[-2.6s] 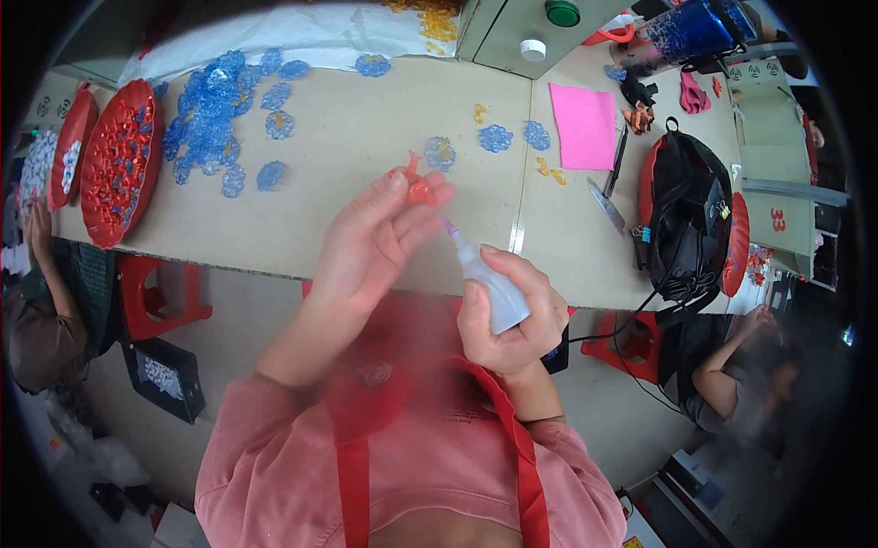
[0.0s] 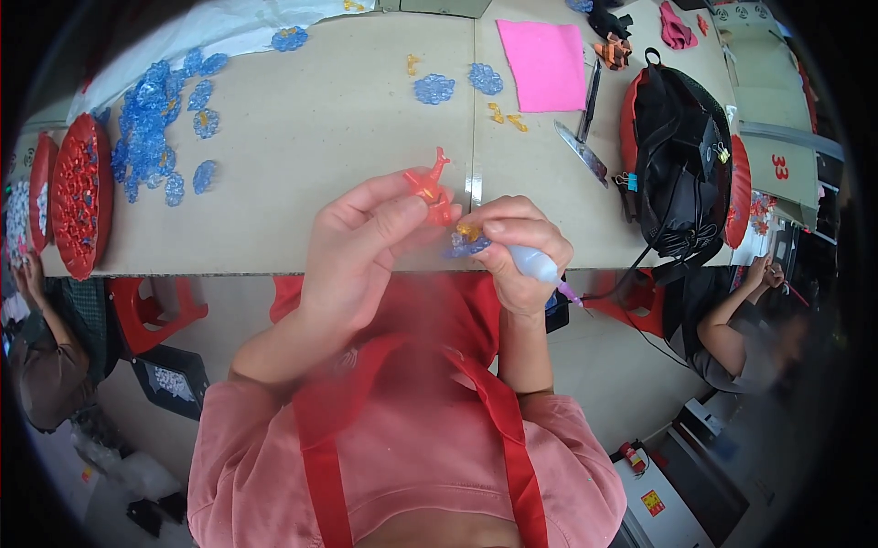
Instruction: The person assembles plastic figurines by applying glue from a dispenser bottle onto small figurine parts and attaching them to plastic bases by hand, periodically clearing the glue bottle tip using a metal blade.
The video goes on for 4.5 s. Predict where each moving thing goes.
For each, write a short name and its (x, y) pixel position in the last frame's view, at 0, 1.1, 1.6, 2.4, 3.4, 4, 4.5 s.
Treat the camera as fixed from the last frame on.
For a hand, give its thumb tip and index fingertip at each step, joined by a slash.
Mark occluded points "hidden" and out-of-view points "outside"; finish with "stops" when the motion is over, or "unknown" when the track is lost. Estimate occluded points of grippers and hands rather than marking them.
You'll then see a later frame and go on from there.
red plastic figurine: (432, 192) (429, 213) (425, 195) (423, 184) (422, 175) stops
glue bottle with purple nozzle: (536, 266) (511, 300) (492, 284) (478, 268) (490, 244) (488, 247) (469, 255)
blue plastic base with yellow piece: (468, 242) (455, 255) (439, 241) (429, 226) (434, 212) (434, 210) hidden
left hand: (406, 200)/(428, 169) (414, 232)/(424, 198) (405, 210)/(413, 191) (409, 192)/(415, 173) (412, 189)/(415, 163) (416, 188)/(414, 161) (415, 198)/(414, 160)
right hand: (470, 257)/(488, 231) (462, 252)/(480, 250) (451, 237)/(459, 227) (444, 228)/(443, 215) (449, 214)/(449, 202) (450, 213)/(452, 201) (454, 221)/(451, 201)

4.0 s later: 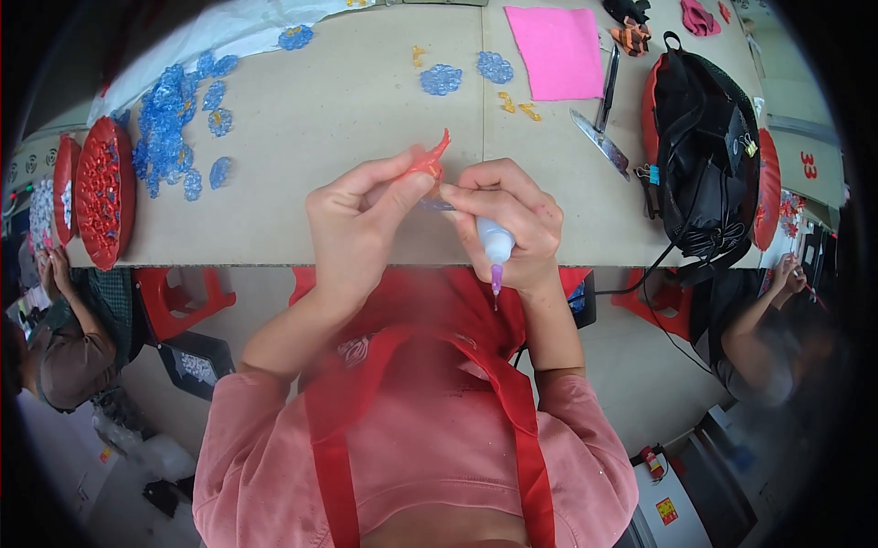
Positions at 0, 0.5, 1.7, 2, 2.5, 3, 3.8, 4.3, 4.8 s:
red plastic figurine: (428, 163) (428, 163) (426, 197) (424, 197) (426, 194) (428, 192) (443, 194) (447, 194) (450, 196)
glue bottle with purple nozzle: (495, 241) (476, 249) (504, 268) (513, 268) (512, 261) (525, 257) (522, 271) (522, 268) (518, 263)
blue plastic base with yellow piece: (436, 203) hidden (449, 238) (449, 243) (450, 240) (449, 242) (463, 244) (462, 244) (469, 240)
left hand: (420, 180)/(420, 153) (420, 190)/(420, 152) (421, 224)/(421, 179) (418, 229)/(427, 185) (422, 230)/(431, 181) (422, 225)/(430, 173) (436, 223)/(443, 172) stops
right hand: (458, 205)/(456, 193) (461, 214)/(455, 194) (450, 233)/(469, 221) (466, 237)/(473, 229) (467, 236)/(479, 230) (459, 231)/(473, 223) (474, 228)/(478, 227) (474, 229)/(481, 226) (461, 230)/(500, 209)

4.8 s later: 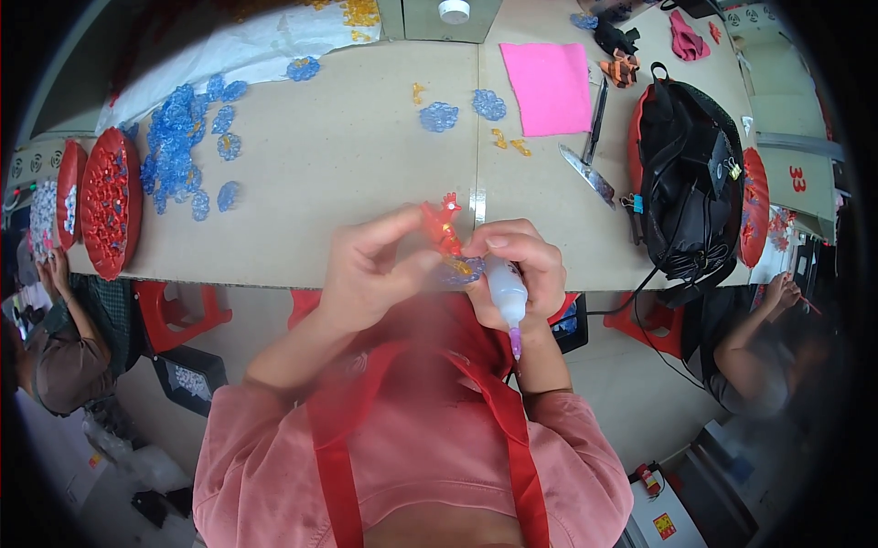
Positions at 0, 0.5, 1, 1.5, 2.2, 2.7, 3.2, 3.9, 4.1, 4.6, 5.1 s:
glue bottle with purple nozzle: (506, 290) (507, 291) (506, 298) (508, 293) (513, 294) (512, 301) (508, 300) (501, 303) (501, 304) (500, 309) (492, 310)
blue plastic base with yellow piece: (461, 270) (463, 268) (461, 272) (463, 265) (470, 268) (465, 276) (463, 272) (453, 276) (452, 277) (451, 280) (442, 280)
right hand: (454, 260)/(489, 242) (460, 257)/(480, 250) (463, 259)/(475, 258) (460, 259)/(485, 247) (470, 259)/(491, 252) (465, 264)/(483, 263) (459, 264)/(483, 258) (454, 269)/(471, 260) stops

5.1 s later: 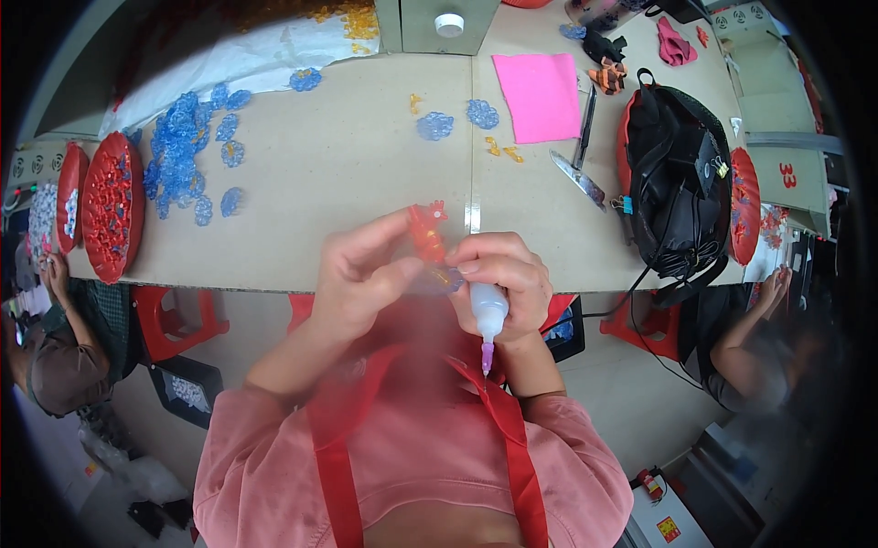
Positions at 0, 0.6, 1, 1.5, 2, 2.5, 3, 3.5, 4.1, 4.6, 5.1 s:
red plastic figurine: (428, 234) (416, 236) (427, 235) (429, 229) (430, 228) (433, 230) (431, 229) (433, 228) (432, 224) (424, 223) (399, 216)
glue bottle with purple nozzle: (488, 307) (483, 311) (491, 307) (491, 301) (492, 300) (494, 297) (492, 299) (493, 297) (492, 292) (486, 296) (463, 282)
blue plastic base with yellow piece: (440, 279) (421, 282) (438, 279) (443, 273) (444, 272) (448, 271) (447, 272) (449, 269) (450, 265) (435, 269) (411, 256)
left hand: (413, 265)/(425, 209) (406, 267)/(421, 214) (417, 263)/(428, 212) (418, 258)/(429, 205) (417, 256)/(430, 206) (423, 261)/(431, 203) (420, 260)/(428, 204) (422, 257)/(430, 202) (421, 255)/(429, 200) (410, 253)/(417, 203) (395, 235)/(405, 192)
right hand: (445, 273)/(470, 264) (440, 278)/(461, 264) (449, 275)/(462, 268) (455, 268)/(474, 260) (454, 265)/(473, 257) (459, 267)/(482, 255) (457, 266)/(476, 257) (457, 265)/(477, 254) (456, 261)/(476, 251) (443, 264)/(463, 250) (436, 262)/(457, 246)

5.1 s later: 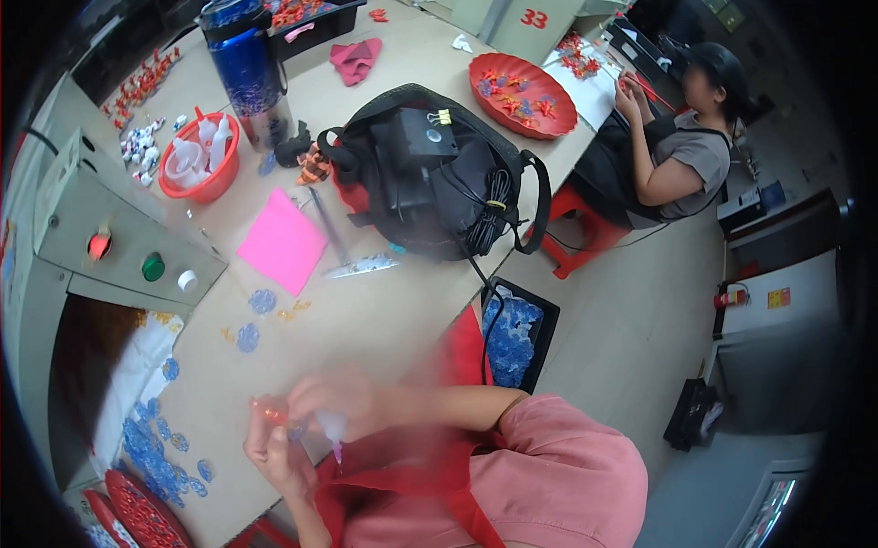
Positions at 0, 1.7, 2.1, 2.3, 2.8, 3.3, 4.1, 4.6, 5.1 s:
red plastic figurine: (272, 414) (302, 381) (287, 393) (286, 390) (276, 382) outside (174, 543) stops
glue bottle with purple nozzle: (329, 423) (354, 402) (341, 408) (338, 404) (336, 386) (333, 358) (339, 371) (336, 359) (336, 358)
blue plastic base with yellow piece: (294, 433) (326, 403) (314, 410) (310, 406) (304, 391) hidden hidden hidden hidden
left hand: (275, 429)/(266, 393) (299, 408)/(283, 375) (291, 416)/(280, 383) (290, 413)/(277, 380) (283, 399)/(275, 375) (179, 543)/(172, 547) outside/(165, 543) (177, 547)/(167, 535) (170, 545)/(160, 535)
right hand: (307, 425)/(298, 412) (320, 408)/(313, 392) (313, 406)/(304, 391) (308, 405)/(303, 387) (308, 393)/(303, 368) (309, 372)/(294, 346) (310, 382)/(304, 369) (314, 369)/(308, 360) (314, 369)/(308, 360)

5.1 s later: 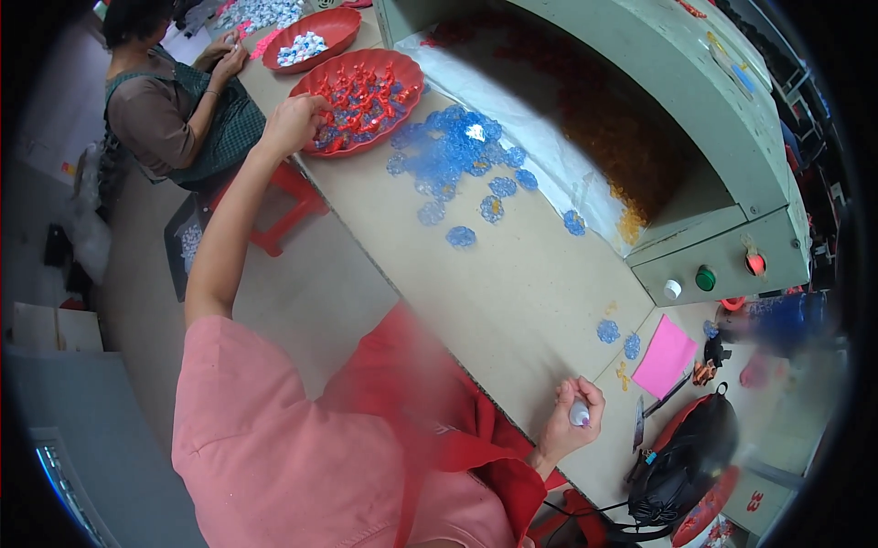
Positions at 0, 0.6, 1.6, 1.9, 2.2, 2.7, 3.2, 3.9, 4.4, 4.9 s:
glue bottle with purple nozzle: (579, 412) (577, 412) (574, 411) (578, 416) (572, 411) (576, 413) (584, 408) (603, 452) (613, 471) (602, 467)
red plastic figurine: hidden hidden hidden hidden hidden hidden (537, 162) (590, 312) stops
bright pink square cloth: (664, 358) (664, 358) (664, 358) (664, 358) (664, 358) (664, 358) (664, 358) (672, 356) (646, 437) (625, 427)
left hand: (314, 119)/(327, 108) (313, 115)/(322, 104) outside outside (461, 111)/(465, 101) (506, 53)/(513, 37) (544, 168)/(556, 154) (646, 381)/(660, 380) (665, 425)/(661, 428) (638, 425)/(637, 426)
right hand: (566, 387)/(577, 385) (567, 385)/(577, 383) (565, 382)/(576, 383) (566, 383)/(577, 383) (563, 383)/(573, 382) (569, 384)/(580, 384) (572, 384)/(601, 379) (593, 446)/(631, 439) (604, 467)/(638, 458) (595, 461)/(629, 454)

